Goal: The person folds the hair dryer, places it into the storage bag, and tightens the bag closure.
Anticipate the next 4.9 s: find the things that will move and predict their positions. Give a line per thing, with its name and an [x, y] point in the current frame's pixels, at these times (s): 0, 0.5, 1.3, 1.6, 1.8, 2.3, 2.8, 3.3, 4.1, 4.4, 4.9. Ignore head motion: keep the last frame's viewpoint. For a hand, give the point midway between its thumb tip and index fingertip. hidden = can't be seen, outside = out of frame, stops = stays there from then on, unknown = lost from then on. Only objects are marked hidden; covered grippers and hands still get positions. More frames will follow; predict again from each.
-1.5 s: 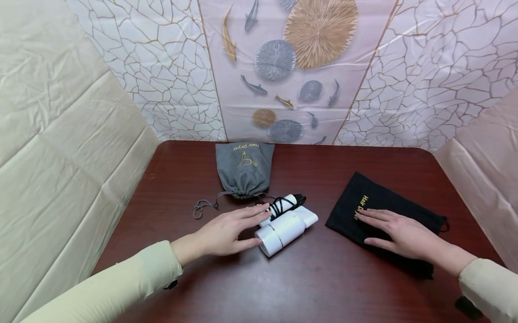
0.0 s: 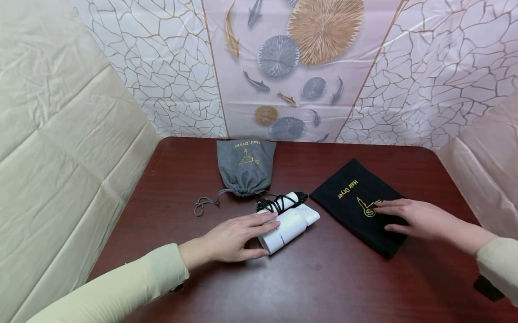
white folding hair dryer with black cord: [287, 222] [287, 222] [287, 222] [287, 222] [287, 222] [288, 223] [280, 223] [284, 230] [296, 220] [295, 214] [300, 213]
black drawstring hair dryer bag: [367, 207] [367, 207] [347, 195] [346, 194] [346, 193] [346, 192] [339, 189] [328, 185] [325, 187] [333, 191] [332, 193]
left hand: [278, 238] [278, 239] [283, 242] [285, 239] [287, 237] [286, 235] [279, 236] [282, 245] [297, 235] [296, 228] [302, 227]
right hand: [382, 219] [397, 232] [370, 203] [362, 194] [362, 193] [357, 193] [348, 189] [330, 184] [322, 186] [321, 187] [315, 187]

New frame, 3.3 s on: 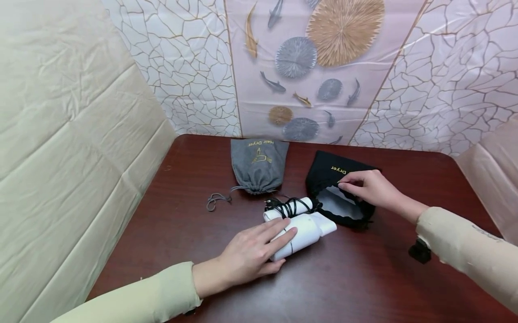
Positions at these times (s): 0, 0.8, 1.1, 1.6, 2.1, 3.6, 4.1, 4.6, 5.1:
white folding hair dryer with black cord: [297, 228] [309, 219] [308, 213] [313, 212] [310, 208] [313, 211] stops
black drawstring hair dryer bag: [341, 187] [338, 188] [346, 193] [345, 195] [342, 197] [341, 203] stops
left hand: [294, 243] [309, 235] [307, 227] [314, 226] [313, 221] [317, 224] [317, 224] [322, 221] [325, 222]
right hand: [343, 186] [335, 187] [334, 189] [328, 188] [325, 188] [320, 188] [316, 194] [320, 184] [322, 184]

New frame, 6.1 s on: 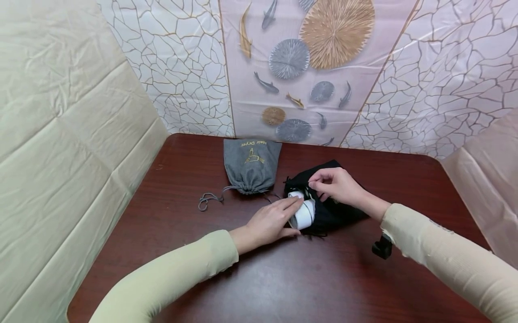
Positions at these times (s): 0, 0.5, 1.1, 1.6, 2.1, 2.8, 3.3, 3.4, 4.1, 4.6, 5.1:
black drawstring hair dryer bag: [329, 198] [328, 195] [329, 195] [332, 191] [334, 191] [332, 194] [329, 187] [329, 185] [328, 184] stops
left hand: [306, 216] [306, 209] [303, 201] [305, 189] [312, 194] [299, 188] [298, 201] [300, 204] [304, 204] [300, 202] [288, 192]
right hand: [315, 185] [315, 184] [315, 184] [313, 185] [317, 190] [317, 205] [330, 208] [334, 208] [361, 224] [361, 223] [373, 215]

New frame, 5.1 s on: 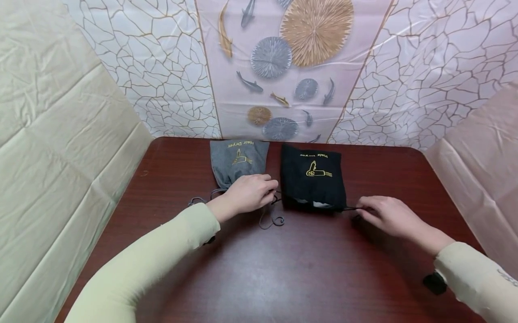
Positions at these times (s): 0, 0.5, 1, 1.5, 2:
left hand: [277, 191] [258, 182] [230, 178] [209, 181] [235, 182]
right hand: [361, 210] [380, 204] [391, 198] [396, 192] [375, 179]

